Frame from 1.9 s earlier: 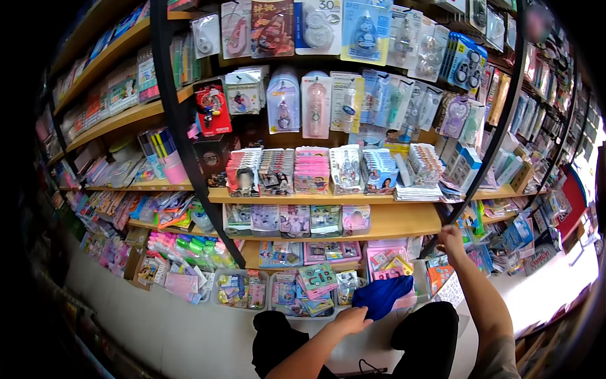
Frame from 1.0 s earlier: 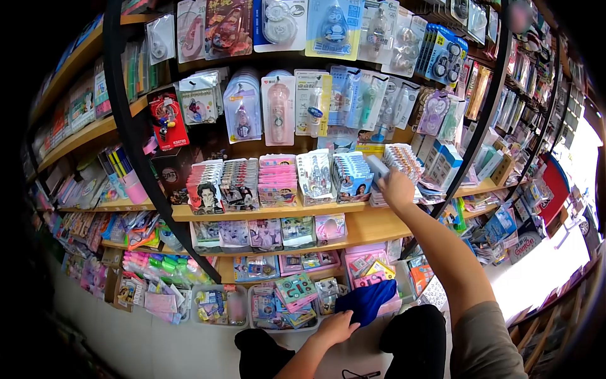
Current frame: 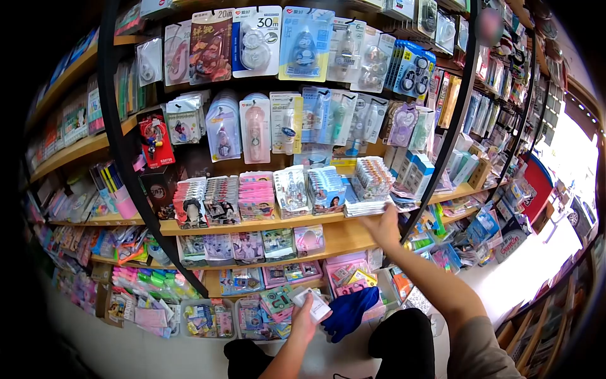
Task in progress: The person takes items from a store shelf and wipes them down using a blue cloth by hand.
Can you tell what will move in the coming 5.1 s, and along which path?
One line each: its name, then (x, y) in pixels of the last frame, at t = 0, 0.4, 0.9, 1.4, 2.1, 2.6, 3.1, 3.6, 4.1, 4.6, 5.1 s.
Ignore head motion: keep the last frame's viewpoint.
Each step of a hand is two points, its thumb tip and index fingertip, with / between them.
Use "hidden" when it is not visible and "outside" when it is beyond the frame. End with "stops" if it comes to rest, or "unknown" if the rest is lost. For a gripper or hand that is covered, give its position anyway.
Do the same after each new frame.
small white card pack: (312, 304) (306, 301) (320, 297) hidden hidden hidden hidden hidden hidden hidden (331, 291)
box of orange-and-white card packets: (372, 177) (371, 175) (377, 220) (327, 281) (302, 281) (302, 284) (303, 285) (301, 287) (311, 287) (336, 280) (371, 234)
stack of portrait photo booklets: (366, 205) (366, 205) (366, 205) (366, 205) (367, 193) (371, 191) (387, 238) (356, 235) (346, 236) stops
left hand: (308, 295)/(314, 294) (303, 293)/(309, 292) (305, 288)/(320, 284) (294, 290)/(316, 277) (276, 290)/(296, 273) (276, 292)/(294, 278) (275, 293)/(296, 277) (273, 292)/(292, 279) (284, 289)/(302, 281) (310, 288)/(323, 279) (320, 282)/(335, 279)
right hand: (360, 220)/(383, 204) (360, 193)/(392, 182) (366, 248)/(392, 216) (333, 316)/(350, 278) (373, 191)/(369, 198) (374, 191)/(376, 194) (401, 250)/(397, 246) (359, 240)/(359, 239) (341, 254)/(341, 266) (360, 280)/(349, 281) (392, 236)/(382, 239)

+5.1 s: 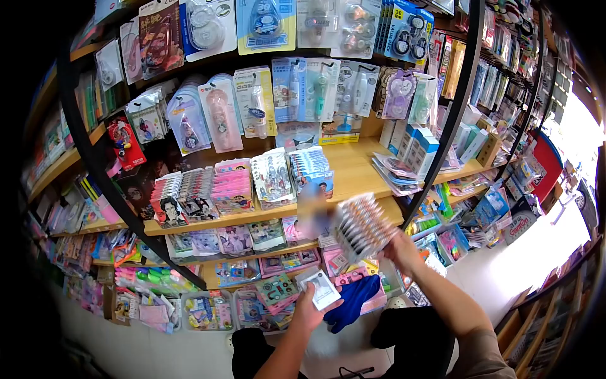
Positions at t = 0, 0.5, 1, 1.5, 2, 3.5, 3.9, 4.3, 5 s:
small white card pack: (320, 289) (305, 294) (303, 293) (350, 264) (375, 182) stops
box of orange-and-white card packets: (363, 226) (347, 168) stops
left hand: (306, 281)/(325, 276) (287, 285)/(308, 282) (285, 284)/(307, 279) (303, 280)/(335, 277) (303, 280)/(331, 280) (330, 299)/(349, 303) (311, 289)/(336, 290) (359, 305)/(354, 292) (362, 254)/(357, 243)
right hand: (388, 228)/(377, 231) (370, 172)/(365, 178) (368, 189)/(366, 192) (365, 262)/(364, 264) (384, 185)/(383, 190) (331, 343)/(329, 315) (322, 324)/(329, 294) (341, 299)/(320, 303) (368, 298)/(359, 304)

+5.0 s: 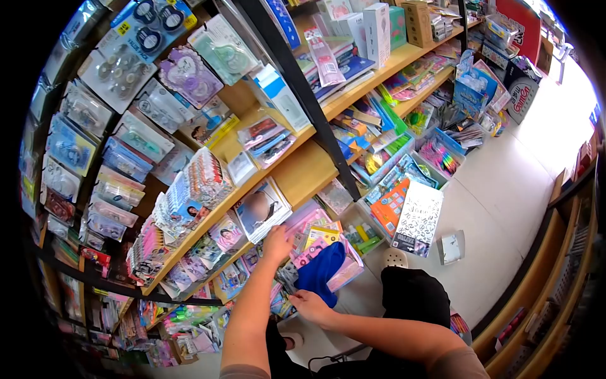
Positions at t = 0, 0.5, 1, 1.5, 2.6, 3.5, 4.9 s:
blue cloth: (320, 271) (320, 271) (324, 270) (329, 221) (282, 311) (282, 321) (374, 317)
left hand: (292, 237)/(285, 227) (298, 241)/(291, 232) (318, 263)/(313, 260) (305, 181)/(298, 172) (247, 302)/(249, 298) (268, 343)/(264, 337) (391, 230)/(392, 230)
right hand: (290, 296)/(292, 299) (300, 292)/(302, 293) (300, 310)/(304, 308) (298, 322)/(303, 319) (287, 311)/(294, 304) (257, 306)/(262, 302) (341, 327)/(338, 324)

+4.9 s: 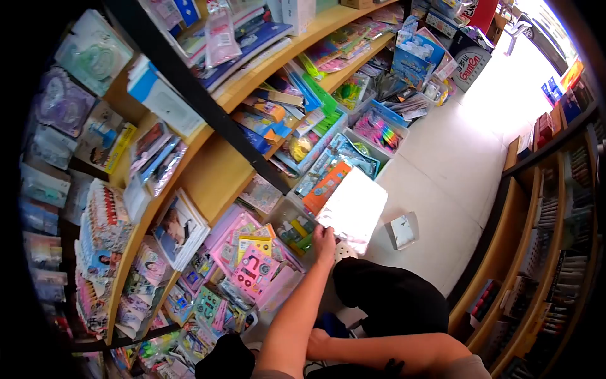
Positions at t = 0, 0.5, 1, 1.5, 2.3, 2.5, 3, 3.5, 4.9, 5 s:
blue cloth: (331, 325) (281, 377) (213, 339) (214, 336) (222, 328) (226, 338) (256, 327) (260, 319) (285, 274) (297, 275)
tattoo sticker pack: (352, 209) (231, 317) (214, 320) (217, 317) (221, 322) (223, 310) (252, 306) (266, 302) (252, 309) (252, 308)
left hand: (330, 228)/(332, 226) (196, 331)/(191, 328) (193, 343)/(183, 334) (198, 344)/(189, 334) (197, 339)/(190, 329) (195, 335)/(203, 325) (217, 325)/(231, 317) (235, 325)/(236, 314) (244, 328)/(246, 321) (244, 330)/(245, 323)
right hand: (298, 349)/(295, 345) (253, 371)/(252, 368) (212, 355)/(201, 337) (201, 349)/(190, 336) (198, 327)/(188, 312) (217, 357)/(204, 341) (236, 343)/(229, 326) (241, 324)/(238, 309) (270, 261)/(277, 245) (284, 254)/(290, 245)

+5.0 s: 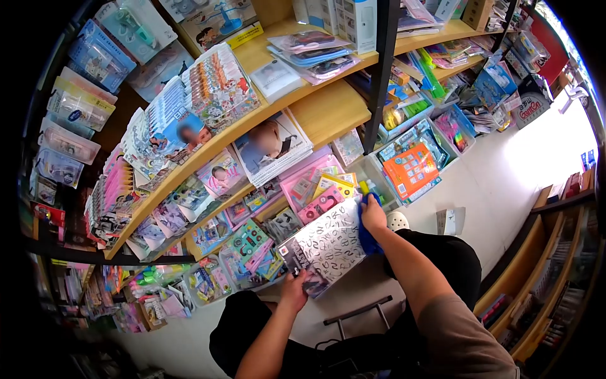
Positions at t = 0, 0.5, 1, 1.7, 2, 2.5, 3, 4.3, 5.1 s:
blue cloth: (367, 227) (348, 234) (365, 236) (303, 256) (302, 296) (303, 275) (328, 260) (338, 216) (314, 244)
tattoo sticker pack: (325, 246) (312, 242) (306, 246) (264, 256) (268, 276) (312, 274) (315, 280) (304, 229) (271, 231)
left hand: (304, 270)/(305, 263) (294, 266)/(294, 260) (271, 273)/(275, 264) (224, 268)/(250, 260) (236, 265)/(252, 258) (281, 265)/(293, 256) (282, 267)/(295, 260) (314, 280)/(325, 272) (295, 274)/(305, 264)
right hand: (363, 204)/(369, 197) (350, 219)/(348, 215) (365, 224)/(369, 205) (317, 261)/(297, 245) (313, 319)/(291, 317) (299, 277)/(289, 252) (307, 220)/(314, 217) (332, 186)/(348, 165) (301, 239)/(299, 217)

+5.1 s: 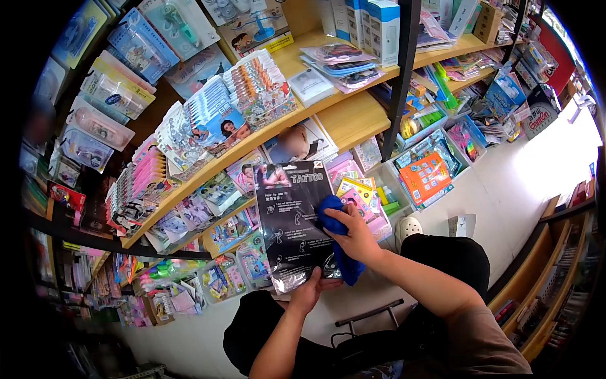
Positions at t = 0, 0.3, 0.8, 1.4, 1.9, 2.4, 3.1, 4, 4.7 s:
blue cloth: (339, 237) (335, 240) (329, 251) (331, 229) (341, 198) (322, 208) (321, 257) (321, 249) (356, 224)
tattoo sticker pack: (297, 226) (294, 223) (284, 215) (291, 225) (300, 230) (301, 231) (304, 225) (274, 218) (278, 215)
left hand: (318, 267)/(328, 258) (315, 265)/(324, 257) (306, 261)/(316, 253) (307, 271)/(320, 267) (310, 278)/(320, 273) (311, 277)/(321, 273) (321, 281)/(312, 265) (273, 257)/(301, 248) (280, 252)/(301, 241)
right hand: (327, 232)/(326, 211) (328, 244)/(324, 225) (338, 266)/(320, 252) (339, 242)/(323, 224) (334, 198)/(333, 180) (328, 237)/(306, 220) (307, 296)/(285, 285) (308, 286)/(286, 263) (325, 250)/(328, 216)

